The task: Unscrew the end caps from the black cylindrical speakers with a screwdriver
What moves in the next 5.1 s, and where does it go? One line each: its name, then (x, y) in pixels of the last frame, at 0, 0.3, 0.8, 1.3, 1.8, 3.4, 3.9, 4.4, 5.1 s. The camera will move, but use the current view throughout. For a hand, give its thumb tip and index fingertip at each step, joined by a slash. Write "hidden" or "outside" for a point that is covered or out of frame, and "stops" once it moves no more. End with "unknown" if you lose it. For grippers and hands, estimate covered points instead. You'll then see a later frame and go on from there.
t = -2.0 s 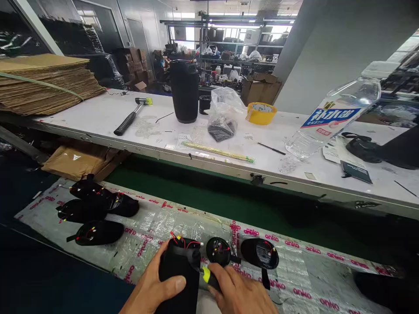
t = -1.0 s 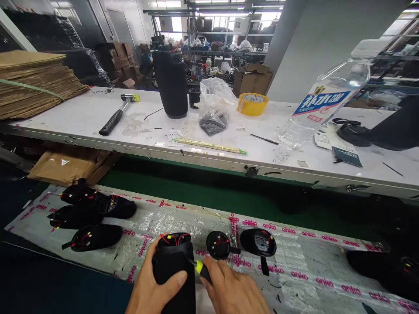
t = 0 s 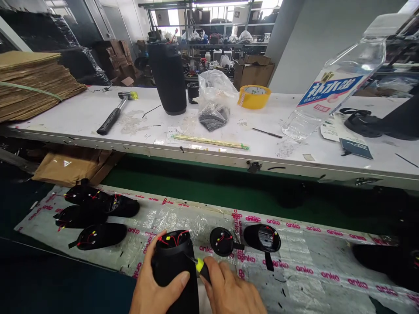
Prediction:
black and yellow hand tool: (203, 269) (198, 270) (212, 275) (206, 264) (210, 261) (225, 243) (216, 253) (206, 264) (212, 262)
black cylindrical speaker: (175, 273) (174, 272) (175, 275) (178, 277) (183, 277) (180, 269) (188, 251) (179, 272) (182, 279)
left hand: (185, 265)/(165, 234) (183, 263)/(161, 235) (182, 259)/(166, 230) (190, 269)/(174, 228) (193, 275)/(181, 229) (174, 258)/(180, 224) (175, 240)/(163, 223) (168, 248)/(173, 235) (192, 272)/(180, 230)
right hand: (206, 275)/(206, 261) (203, 274)/(202, 260) (215, 273)/(212, 262) (221, 273)/(208, 254) (234, 271)/(214, 253) (214, 249)/(215, 243) unknown

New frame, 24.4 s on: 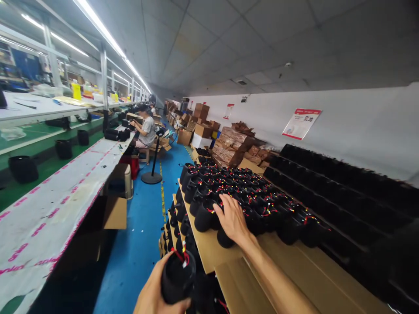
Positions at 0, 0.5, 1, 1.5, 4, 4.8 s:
right hand: (215, 208)/(216, 197) (219, 238)/(225, 217) (219, 230)/(221, 219) (233, 241)/(235, 229) unknown

